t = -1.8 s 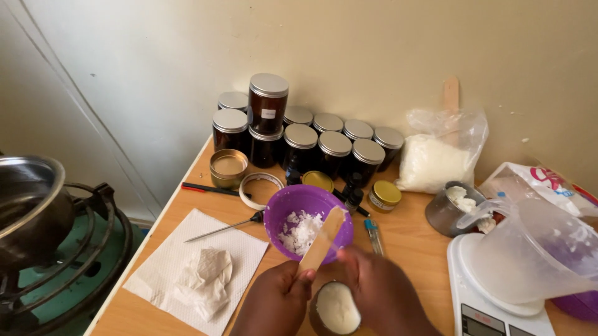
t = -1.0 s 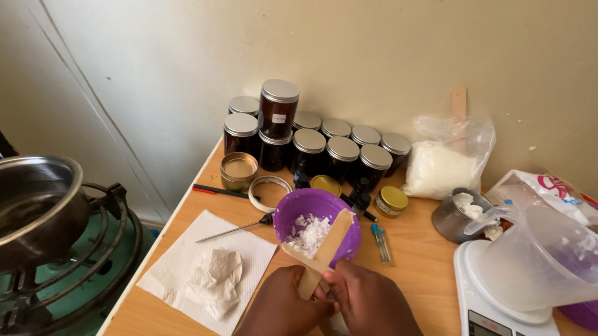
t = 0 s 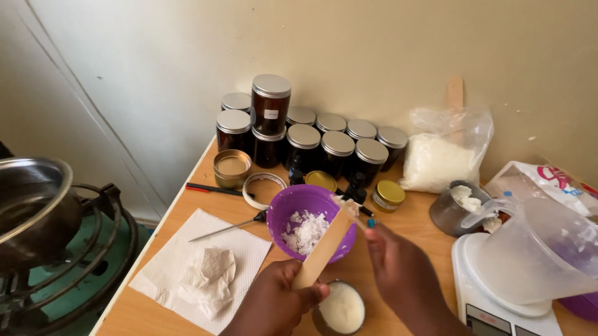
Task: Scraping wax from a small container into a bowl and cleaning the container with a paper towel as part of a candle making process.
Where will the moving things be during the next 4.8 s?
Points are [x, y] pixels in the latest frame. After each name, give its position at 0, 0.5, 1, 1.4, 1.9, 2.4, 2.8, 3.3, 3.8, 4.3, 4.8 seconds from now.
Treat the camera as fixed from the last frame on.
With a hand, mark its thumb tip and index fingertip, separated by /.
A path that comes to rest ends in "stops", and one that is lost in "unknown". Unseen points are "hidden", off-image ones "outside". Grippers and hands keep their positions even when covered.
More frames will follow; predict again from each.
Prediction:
wooden craft stick: [325, 248] [325, 239] [329, 238] [328, 240] [326, 236] [325, 240] [332, 246] [326, 231] [312, 240] [296, 236] [339, 260]
wooden craft stick: [360, 224] [325, 257] [357, 227] [331, 250] [323, 263] [358, 231] [364, 221] [355, 225] [357, 224] [364, 212] [345, 222]
left hand: [328, 287]/[301, 292] [315, 269]/[318, 281] [320, 278]/[328, 273] [321, 291]/[325, 268] [320, 282]/[322, 278] [317, 280]/[322, 278] [313, 285]/[320, 286] [277, 287]/[293, 266] [304, 275]/[306, 279] [278, 275]/[283, 283] [321, 280]/[328, 304]
right hand: [369, 233]/[372, 249] [336, 265]/[333, 265] [369, 239]/[375, 258] [339, 263]/[356, 271] [333, 273]/[351, 279] [369, 244]/[370, 259] [373, 233]/[380, 253] [365, 238]/[367, 255] [367, 237]/[375, 250] [373, 226]/[381, 243] [362, 250]/[368, 249]

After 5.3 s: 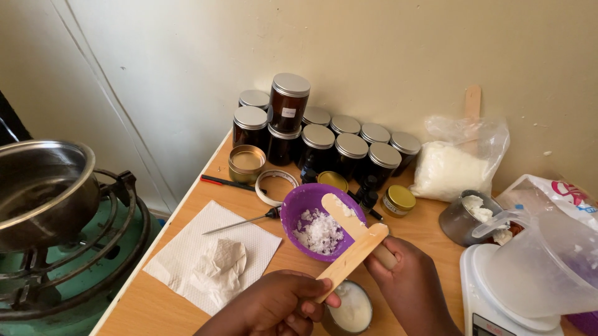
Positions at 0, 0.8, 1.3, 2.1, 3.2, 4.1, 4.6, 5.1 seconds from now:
wooden craft stick: [349, 261] [337, 243] [317, 231] [335, 255] [320, 236] [332, 243] [305, 225] [308, 216]
wooden craft stick: [359, 231] [364, 238] [384, 241] [364, 228] [358, 239] [358, 230] [366, 233] [328, 257]
left hand: [330, 279]/[335, 299] [319, 265]/[323, 280] [305, 251]/[308, 266] [321, 271]/[325, 299] [303, 256]/[305, 282] [312, 264]/[310, 289] [293, 241]/[284, 278] [292, 249]/[285, 262]
right hand: [366, 256]/[372, 259] [363, 253]/[375, 264] [389, 257]/[398, 269] [367, 249]/[372, 243] [359, 258]/[357, 260] [374, 249]/[369, 273] [367, 252]/[373, 259] [342, 274]/[328, 248]

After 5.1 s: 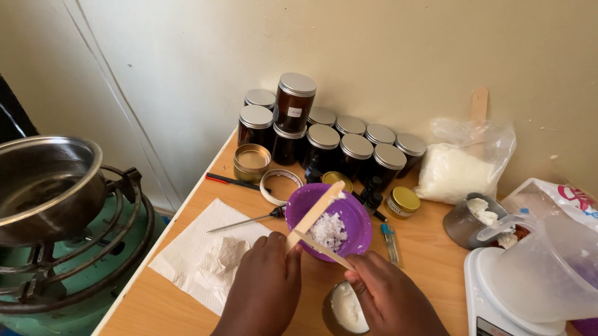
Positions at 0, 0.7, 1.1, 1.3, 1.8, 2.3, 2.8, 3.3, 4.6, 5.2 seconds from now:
wooden craft stick: [313, 215] [318, 223] [319, 242] [319, 239] [320, 239] [323, 240] [320, 235] [328, 231] [315, 232] [321, 237]
wooden craft stick: [333, 256] [369, 224] [356, 232] [356, 233] [360, 231] [359, 236] [353, 241] [383, 215] [375, 223] [368, 226]
left hand: [297, 247]/[289, 260] [292, 245]/[286, 281] [290, 255]/[297, 290] [293, 260]/[299, 286] [294, 269]/[292, 291] [290, 263]/[291, 290] [291, 267]/[291, 290] [294, 252]/[283, 281] [302, 257]/[286, 274] [305, 260]/[291, 275]
right hand: [347, 272]/[333, 247] [380, 240]/[381, 259] [367, 249]/[365, 258] [368, 252]/[370, 260] [371, 250]/[371, 260] [367, 251]/[372, 263] [363, 257]/[364, 262] [392, 236]/[394, 251] [386, 238]/[385, 251] [380, 242]/[382, 256]

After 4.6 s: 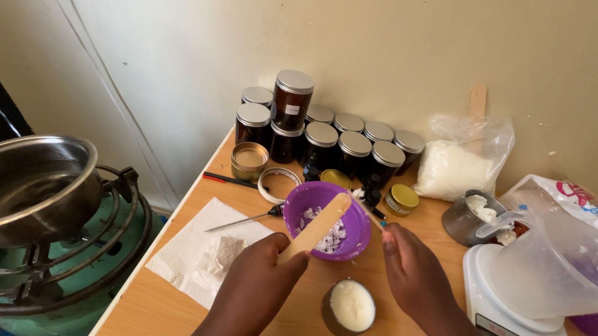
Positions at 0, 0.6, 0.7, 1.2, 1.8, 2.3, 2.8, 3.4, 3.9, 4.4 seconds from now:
wooden craft stick: [315, 231] [321, 236] [320, 236] [326, 238] [331, 243] [346, 251] [326, 237] [326, 233] [323, 235] [318, 226]
wooden craft stick: [375, 221] [368, 224] [358, 231] [347, 246] [370, 224] [399, 248] [401, 259] [377, 219] [382, 221] [385, 214]
left hand: [302, 256]/[286, 273] [305, 259]/[291, 275] [306, 258]/[298, 274] [310, 261]/[304, 274] [317, 265]/[316, 271] [302, 273]/[305, 275] [295, 260]/[297, 265] [300, 253]/[296, 262] [306, 253]/[299, 263] [300, 247]/[293, 265]
right hand: [386, 236]/[385, 250] [380, 241]/[382, 254] [369, 246]/[370, 259] [358, 260]/[363, 268] [380, 241]/[386, 253] [397, 226]/[389, 255] [391, 235]/[395, 268] [392, 236]/[379, 229] [401, 235]/[395, 255] [403, 236]/[397, 250]

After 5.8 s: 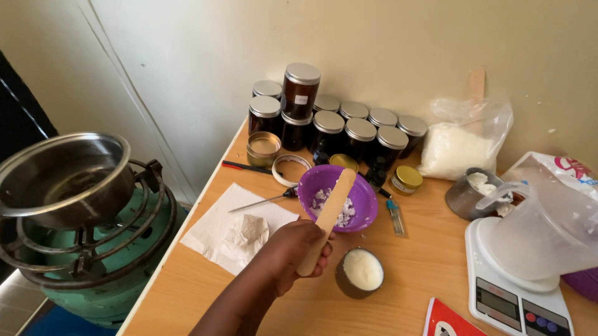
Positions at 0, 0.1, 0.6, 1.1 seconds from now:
wooden craft stick: [328, 219] [328, 226] [362, 207] [425, 197]
left hand: [318, 234]/[330, 237] [323, 237]/[337, 239] [324, 213]/[331, 260] [369, 313]/[352, 252]

